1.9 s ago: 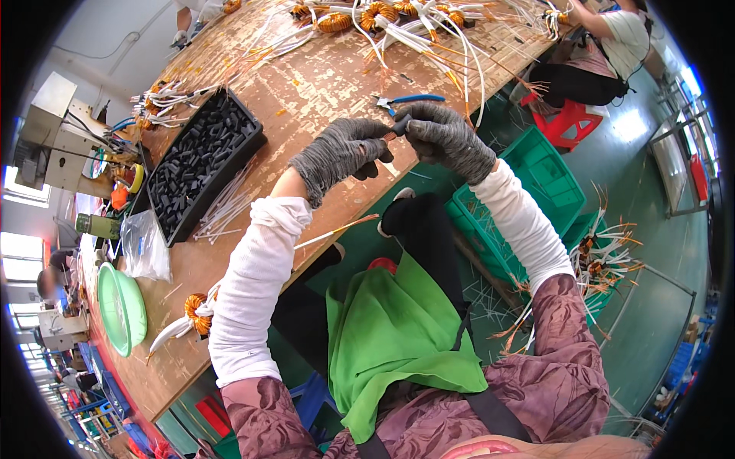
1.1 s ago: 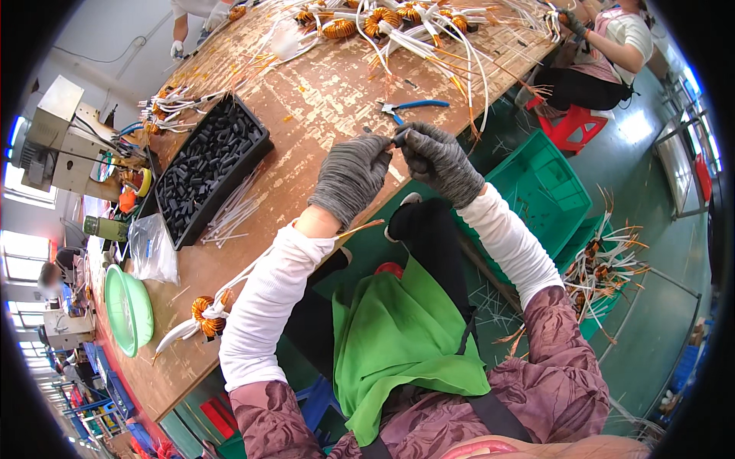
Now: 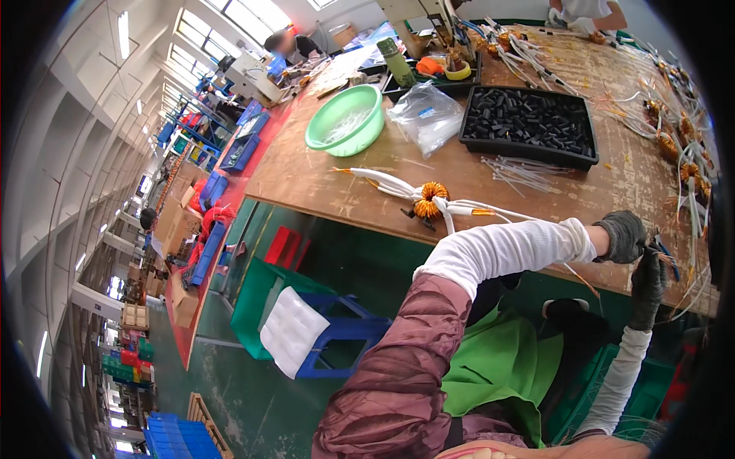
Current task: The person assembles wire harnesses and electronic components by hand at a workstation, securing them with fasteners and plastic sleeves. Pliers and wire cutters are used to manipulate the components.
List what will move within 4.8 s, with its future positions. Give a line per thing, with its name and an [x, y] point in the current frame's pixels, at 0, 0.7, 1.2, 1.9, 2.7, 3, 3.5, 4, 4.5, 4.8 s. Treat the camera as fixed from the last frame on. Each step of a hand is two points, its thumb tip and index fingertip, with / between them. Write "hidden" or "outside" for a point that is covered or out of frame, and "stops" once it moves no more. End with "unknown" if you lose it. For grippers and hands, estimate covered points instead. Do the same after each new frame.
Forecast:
copper toroid coil with white sleeved leads: [431, 201] [437, 197] [450, 202] [474, 214] [492, 218] [489, 216] [486, 213] [489, 214] [498, 216] [475, 210]
short black sleeve: [655, 244] [581, 223] [561, 216] stops
short black sleeve: hidden hidden hidden hidden hidden [632, 291] [627, 280] [618, 272] [620, 268] [606, 259]
left hand: [639, 253]/[637, 245] [529, 229]/[538, 204] [541, 249]/[554, 235] [587, 267]/[592, 263] [605, 273]/[602, 273] [603, 271]/[601, 270] [605, 273]/[603, 269] [604, 274]/[602, 268] [584, 266]/[601, 247] [554, 249]/[573, 230]
right hand: [652, 262]/[654, 248] [588, 227]/[580, 225] [573, 220]/[566, 226] [622, 310]/[631, 298] [629, 293]/[632, 281] [635, 294]/[628, 284] [633, 282]/[622, 279] [623, 272]/[614, 270] [623, 275]/[615, 265] [610, 265]/[602, 256]

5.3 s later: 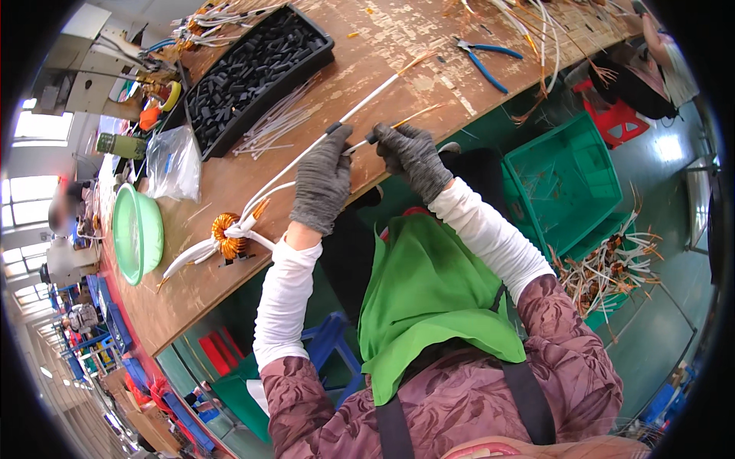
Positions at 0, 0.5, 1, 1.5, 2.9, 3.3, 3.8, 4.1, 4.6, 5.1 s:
short black sleeve: [372, 138] [318, 165] [325, 170] [325, 170] [325, 170] [325, 170] [325, 170] [325, 170] [331, 173] [331, 174]
white zip tie: hidden hidden hidden hidden hidden hidden [287, 145] [299, 145] [317, 189] [311, 186]
small bunch of white zip ties: hidden hidden [285, 118] [283, 110] [392, 180] [352, 233] [343, 144] [340, 153] [350, 152] [354, 153]
left hand: [341, 155]/[350, 128] [247, 187]/[243, 168] [270, 151]/[269, 139] [261, 136]/[261, 131] [388, 220]/[395, 220] [347, 228]/[346, 213] [295, 147]/[299, 147] [309, 148]/[314, 151] [310, 184]/[313, 171] [300, 179]/[299, 169]
right hand: [383, 128]/[376, 142] [331, 156]/[324, 168] [407, 179]/[397, 187] [387, 194]/[379, 202] [390, 211]/[381, 213] [362, 242]/[360, 227] [333, 171]/[331, 168] [333, 181]/[330, 182] [333, 182]/[328, 185] [332, 185]/[322, 191]

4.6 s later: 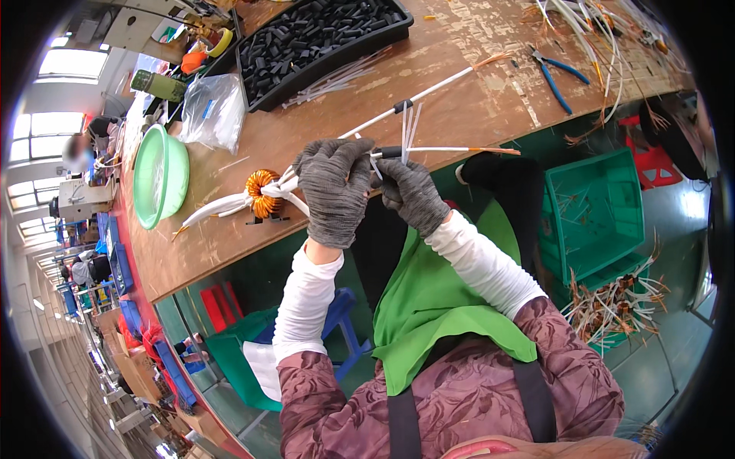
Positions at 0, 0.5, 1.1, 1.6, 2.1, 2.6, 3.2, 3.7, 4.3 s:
short black sleeve: [390, 151] [390, 152] [393, 154] [396, 165] [401, 147] [402, 160] [411, 152] [384, 133] hidden
white zip tie: [374, 164] [369, 160] [374, 157] [377, 169] [386, 191] [381, 206] stops
small bunch of white zip ties: [409, 133] [413, 136] [416, 153] [413, 165] [365, 279] [414, 165] [403, 155] [433, 105] [416, 114]
left hand: [367, 158]/[373, 145] [356, 151]/[358, 140] [376, 178]/[384, 168] [373, 194]/[387, 186] [375, 162]/[381, 148] [388, 171]/[383, 162] [389, 166]/[390, 157] [365, 145]/[362, 142] [376, 159]/[386, 134]
right hand: [386, 160]/[380, 163] [384, 163]/[373, 168] [384, 183]/[378, 180] [388, 196]/[386, 194] [368, 277]/[371, 270] [414, 186]/[413, 199] [394, 188]/[388, 185] [408, 132]/[399, 128] [405, 140]/[395, 146]

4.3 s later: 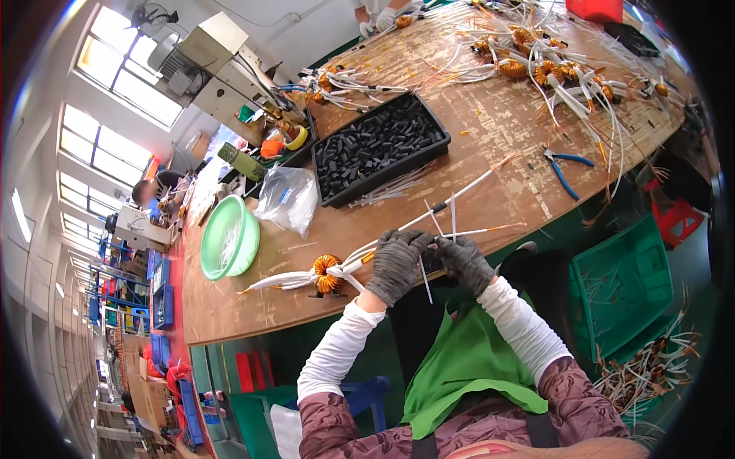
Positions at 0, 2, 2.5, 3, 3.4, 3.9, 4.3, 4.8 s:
white zip tie: [434, 220] [439, 247] hidden hidden hidden hidden [443, 257] [442, 261]
small bunch of white zip ties: [454, 218] [454, 225] [464, 227] [474, 227] [476, 230] [478, 235] [469, 237] [468, 240]
left hand: [422, 253]/[430, 234] [438, 236]/[442, 230] [444, 246]/[444, 238] [448, 252]/[448, 245] [447, 247]/[447, 240] [452, 255]/[451, 243] [436, 250]/[439, 242] [436, 255]/[440, 248]
right hand: [445, 239]/[437, 244] [447, 245]/[444, 258] [455, 271]/[445, 256] [465, 249]/[455, 247] [465, 249]/[461, 255] [466, 257]/[464, 263] [455, 263]/[454, 268] [454, 267]/[456, 271]

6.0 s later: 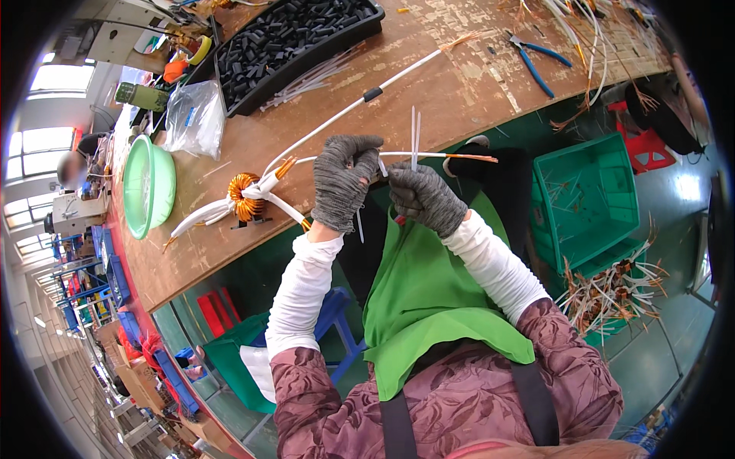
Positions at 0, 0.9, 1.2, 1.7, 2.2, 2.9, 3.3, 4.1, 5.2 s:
copper toroid coil with white sleeved leads: [247, 196] [249, 196] [248, 196] [247, 194] [241, 189] [231, 204] [227, 208] [224, 210] [248, 189]
short black sleeve: [372, 94] [372, 94] [372, 94] [372, 94] [372, 94] [372, 94] [373, 94] [366, 91] [399, 138]
white zip tie: [382, 166] [380, 169] [376, 199] [382, 208] stops
white zip tie: hidden hidden hidden [368, 130] [340, 84] [352, 93] [361, 100] hidden [372, 153]
small bunch of white zip ties: [416, 139] [413, 159] [376, 242] [388, 134] [387, 90] [386, 81] [385, 75] [398, 82] [412, 158]
left hand: [374, 154]/[377, 144] [382, 195]/[394, 183] [380, 183]/[388, 173] [385, 157]/[387, 145] [342, 72]/[345, 78] [385, 86]/[385, 84] [350, 85]/[347, 77] [367, 101]/[367, 94] [366, 149]/[361, 119]
right hand: [397, 171]/[398, 179] [389, 195]/[394, 196] [371, 243]/[371, 240] [405, 160]/[394, 176] [387, 109]/[387, 116] [396, 98]/[393, 106] [382, 101]/[376, 109] [384, 106]/[378, 110] [381, 177]/[398, 182]

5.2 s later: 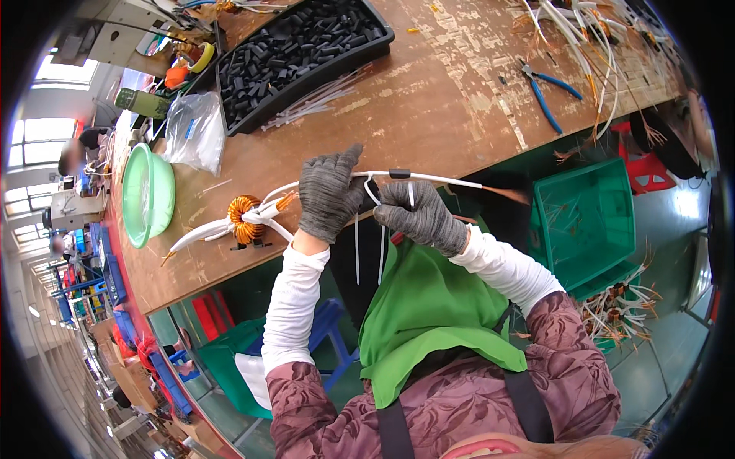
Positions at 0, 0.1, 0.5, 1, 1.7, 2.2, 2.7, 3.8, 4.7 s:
copper toroid coil with white sleeved leads: [246, 218] [243, 221] [244, 219] [242, 218] [237, 235] [237, 235] [237, 235] [237, 235] [246, 217]
short black sleeve: [400, 173] [398, 176] [383, 129] [360, 125] [359, 134] [359, 134] [359, 134] [359, 134] hidden
white zip tie: [371, 190] [373, 191] [357, 181] [364, 182] stops
small bunch of white zip ties: [411, 195] [416, 197] [372, 212] [399, 100] [409, 94] [393, 110] [385, 119] [356, 104] [369, 125]
left hand: [365, 179]/[361, 148] [366, 184]/[363, 157] [355, 153]/[356, 140] [348, 140]/[349, 129] [378, 263]/[389, 235] [361, 314]/[358, 291] [340, 176]/[335, 147] [354, 89]/[359, 95] [373, 128]/[374, 116]
right hand: [380, 214]/[396, 218] [381, 215]/[398, 219] [357, 218]/[363, 216] [382, 120]/[374, 122] [388, 119]/[380, 124] [386, 141]/[375, 138] [403, 154]/[384, 156] [381, 125]/[379, 139] [385, 128]/[375, 140]

